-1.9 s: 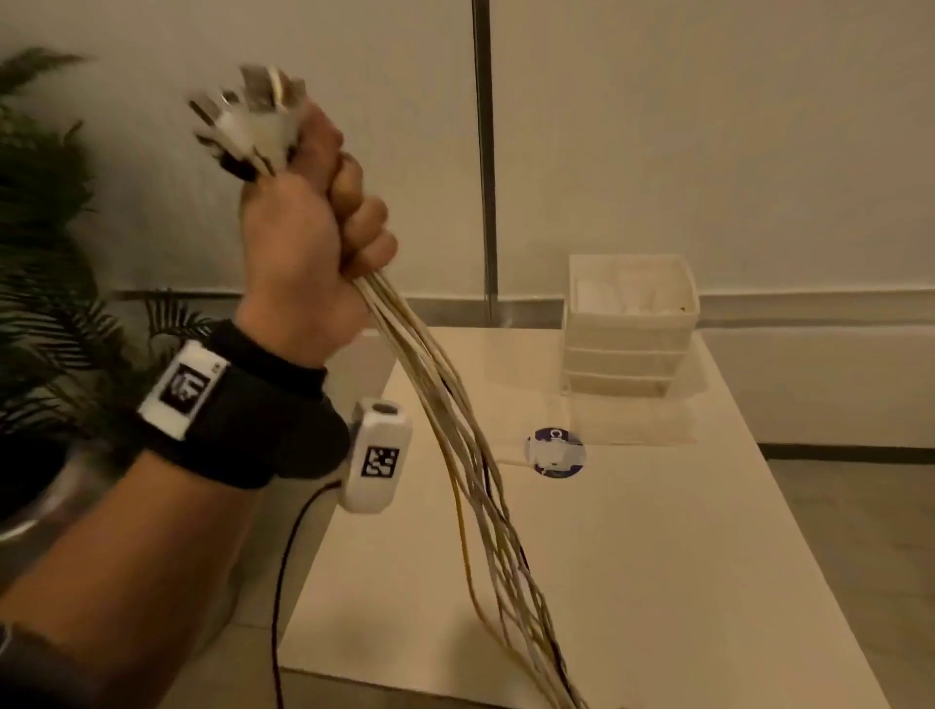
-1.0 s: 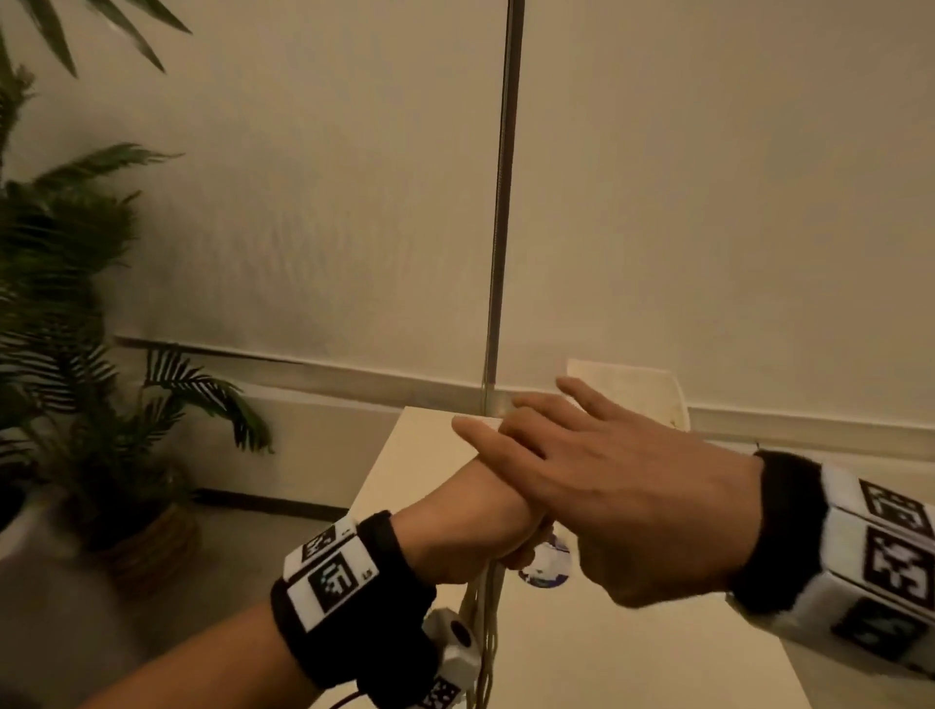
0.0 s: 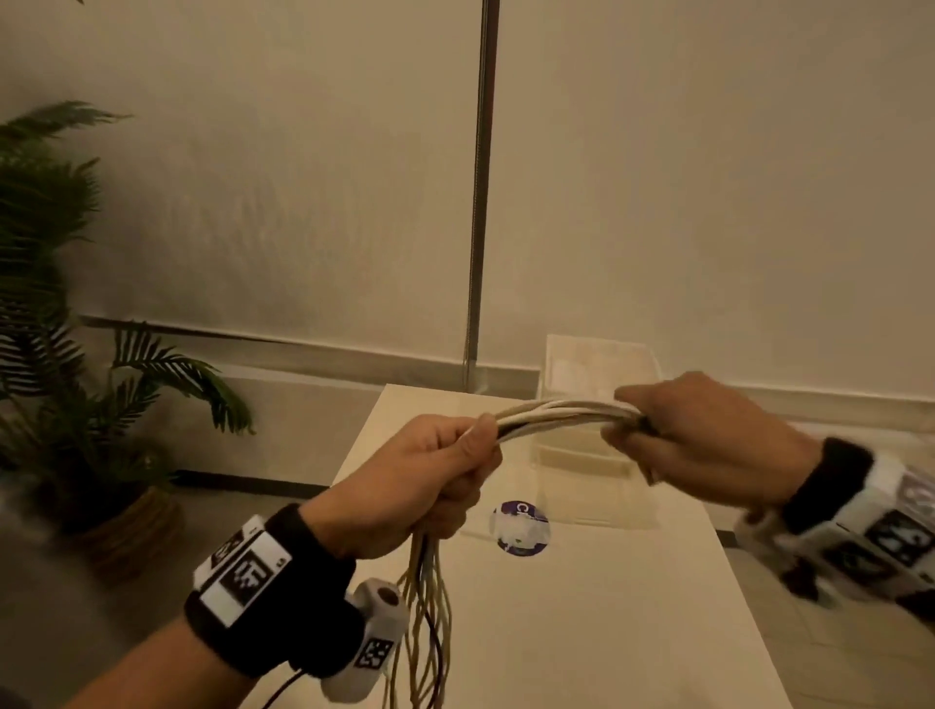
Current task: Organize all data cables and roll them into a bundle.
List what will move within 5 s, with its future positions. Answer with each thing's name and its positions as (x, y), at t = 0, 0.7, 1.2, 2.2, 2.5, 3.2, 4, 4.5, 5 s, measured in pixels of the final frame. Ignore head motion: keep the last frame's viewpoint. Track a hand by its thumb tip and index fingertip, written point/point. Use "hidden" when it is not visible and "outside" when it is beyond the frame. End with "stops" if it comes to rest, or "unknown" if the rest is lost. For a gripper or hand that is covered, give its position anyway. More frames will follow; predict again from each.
bundle of white, yellow and black data cables: (504, 425) (542, 453) (486, 433) (583, 426) (537, 470) (552, 545) (549, 550) (555, 545) (560, 470)
left hand: (506, 424)/(474, 473) (552, 453)/(503, 476) (520, 497)/(498, 496) (555, 541)/(530, 558) (570, 578)/(558, 588) (577, 658)/(594, 638) (569, 549)/(586, 524) (568, 499)/(576, 512) (542, 392)/(534, 440)
right hand: (603, 424)/(628, 443) (582, 525)/(575, 405) (578, 414)/(599, 420) (599, 470)/(638, 511) (523, 514)/(531, 508) (536, 594)/(539, 585) (559, 525)/(566, 527) (560, 515)/(563, 525) (586, 436)/(591, 466)

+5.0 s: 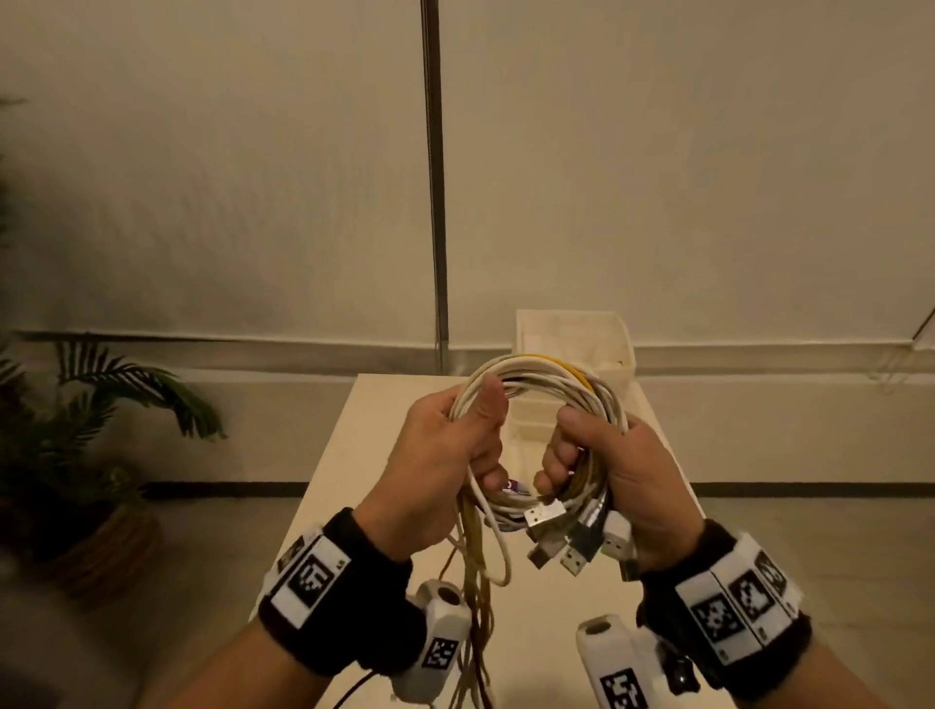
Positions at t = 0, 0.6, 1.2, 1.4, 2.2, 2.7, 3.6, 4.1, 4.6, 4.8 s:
bundle of white, yellow and black data cables: (529, 453) (546, 409) (555, 346) (579, 321) (614, 319) (568, 343) (566, 387) (558, 399) (550, 412) (556, 422)
left hand: (503, 374)/(500, 424) (529, 443)/(523, 386) (439, 395)/(461, 390) (429, 376)/(428, 382) (470, 464)/(491, 479) (551, 487)/(505, 304) (623, 517)/(535, 372) (581, 451)/(511, 379) (534, 416)/(516, 383) (534, 419)/(534, 377)
right hand: (553, 415)/(560, 445) (586, 367)/(636, 401) (611, 284)/(661, 304) (645, 259)/(691, 276) (663, 264)/(680, 269) (617, 279)/(675, 305) (611, 328)/(605, 364) (596, 364)/(572, 408) (578, 448)/(578, 393) (589, 461)/(561, 364)

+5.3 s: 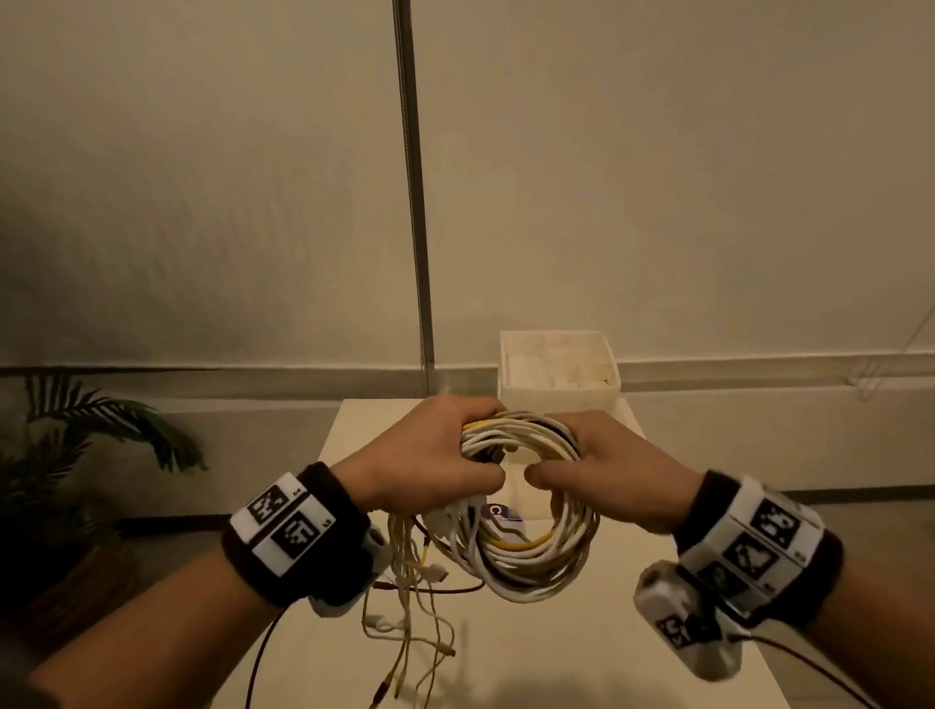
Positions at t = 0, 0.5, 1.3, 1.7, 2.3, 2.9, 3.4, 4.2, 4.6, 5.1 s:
bundle of white, yellow and black data cables: (514, 512) (526, 526) (499, 565) (494, 584) (486, 611) (494, 584) (525, 516) (553, 469) (546, 422) (538, 396)
left hand: (501, 470)/(516, 445) (523, 477)/(531, 449) (534, 512)/(547, 466) unknown
right hand: (526, 472)/(515, 459) (515, 479)/(498, 432) (518, 580)/(466, 485) unknown

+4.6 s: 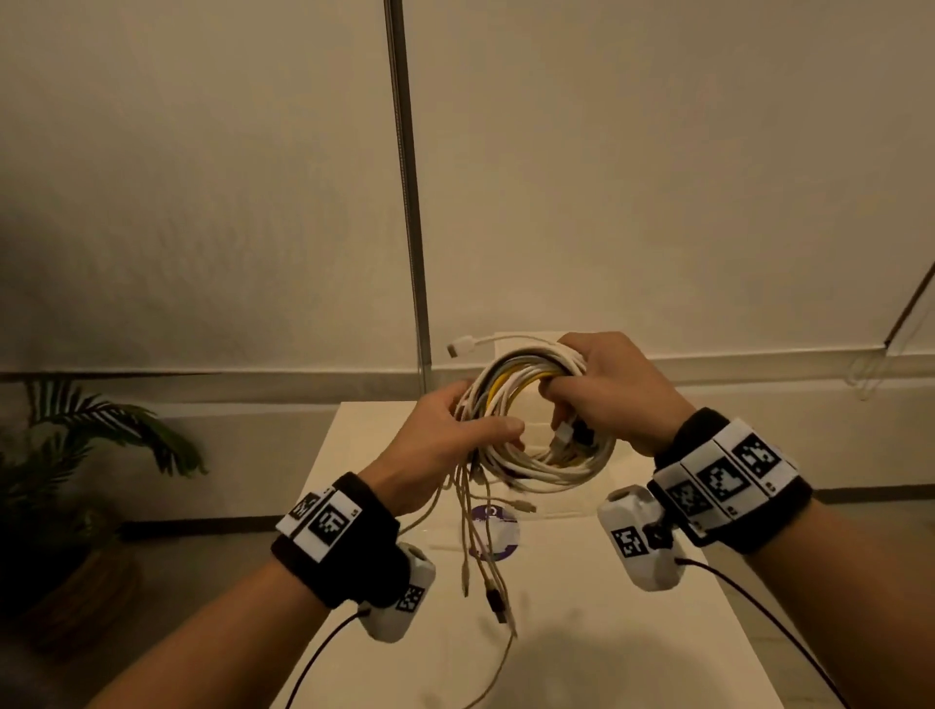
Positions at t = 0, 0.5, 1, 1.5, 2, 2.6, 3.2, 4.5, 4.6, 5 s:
bundle of white, yellow and black data cables: (529, 420) (520, 394) (495, 389) (491, 363) (492, 389) (448, 368) (453, 403) (470, 399) (470, 398) (445, 403)
left hand: (519, 424)/(507, 399) (511, 409)/(502, 377) (476, 390)/(469, 370) (475, 367)/(458, 340) (478, 400)/(459, 391) (426, 372)/(398, 346) (438, 400)/(410, 377) (472, 386)/(439, 355) (470, 383)/(443, 350) (448, 400)/(402, 377)
right hand: (544, 386)/(540, 381) (549, 368)/(544, 357) (522, 365)/(516, 351) (515, 358)/(513, 346) (513, 376)/(510, 366) (471, 376)/(462, 367) (468, 426)/(466, 428) (469, 432)/(427, 470) (466, 429)/(412, 468) (464, 416)/(462, 421)

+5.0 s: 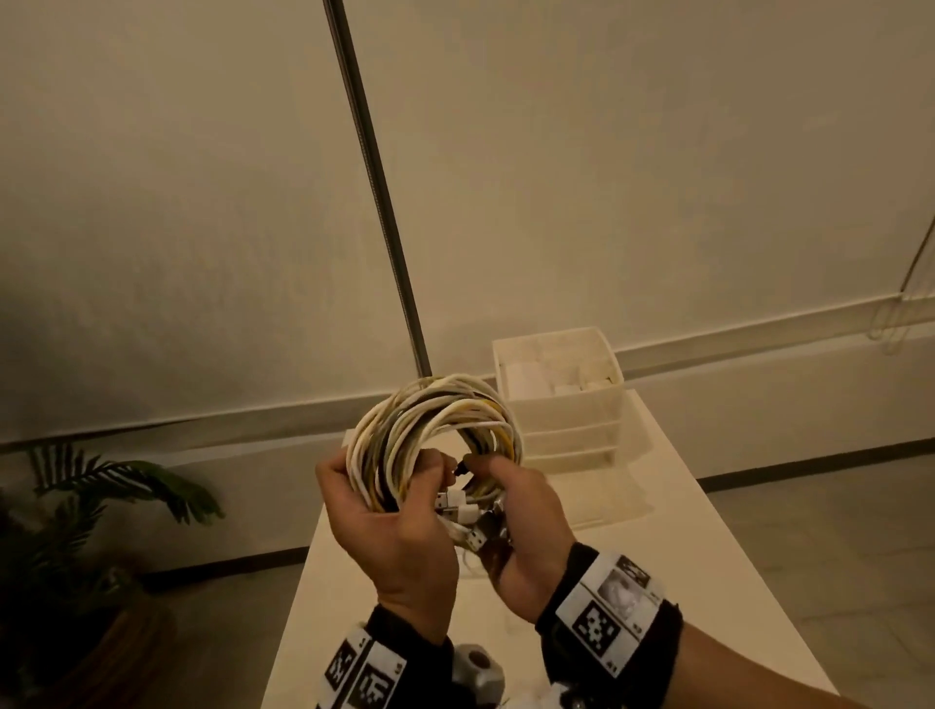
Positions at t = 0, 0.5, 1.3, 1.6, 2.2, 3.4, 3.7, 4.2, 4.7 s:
bundle of white, yellow and black data cables: (435, 450) (436, 479) (446, 483) (439, 485) (445, 496) (505, 488) (504, 476) (508, 432) (482, 369)
left hand: (435, 453)/(381, 433) (444, 515)/(413, 465) (447, 516)/(413, 454) (441, 517)/(417, 462) (473, 519)/(423, 478) (486, 507)/(453, 409) (486, 484)/(486, 430) (482, 415)/(465, 364) (449, 348)/(423, 312)
right hand: (460, 461)/(461, 461) (466, 487)/(450, 419) (473, 498)/(458, 467) (452, 487)/(439, 442) (482, 473)/(471, 469) (521, 458)/(508, 456) (523, 445)/(509, 446) (514, 416)/(510, 407) (508, 573)/(499, 582)

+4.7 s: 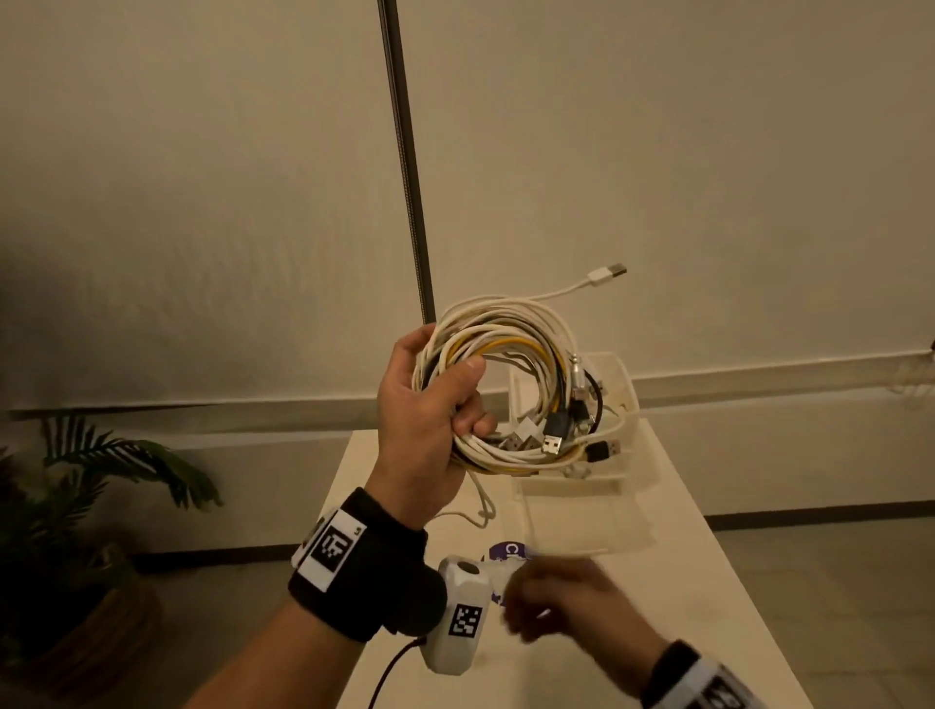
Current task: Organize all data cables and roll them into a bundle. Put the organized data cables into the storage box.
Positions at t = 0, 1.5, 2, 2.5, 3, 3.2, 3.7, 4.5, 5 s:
bundle of white, yellow and black data cables: (508, 386) (511, 578) (513, 642) (506, 665) (504, 617) (509, 626) (509, 660) (506, 681) (499, 673)
left hand: (478, 361)/(454, 323) (496, 563)/(472, 448) (505, 621)/(495, 498) (510, 634)/(523, 608) (488, 593)/(496, 572) (486, 597)/(501, 571) (511, 623)/(542, 525) (537, 677)/(550, 595) (516, 659)/(532, 624)
right hand: (513, 596)/(503, 605) (531, 533)/(517, 533) (516, 583)/(512, 586) (509, 588)/(518, 575) (542, 499)/(500, 539) (539, 493)/(507, 541) (558, 514)/(490, 559) (515, 520)/(519, 560) (518, 537)/(490, 586)

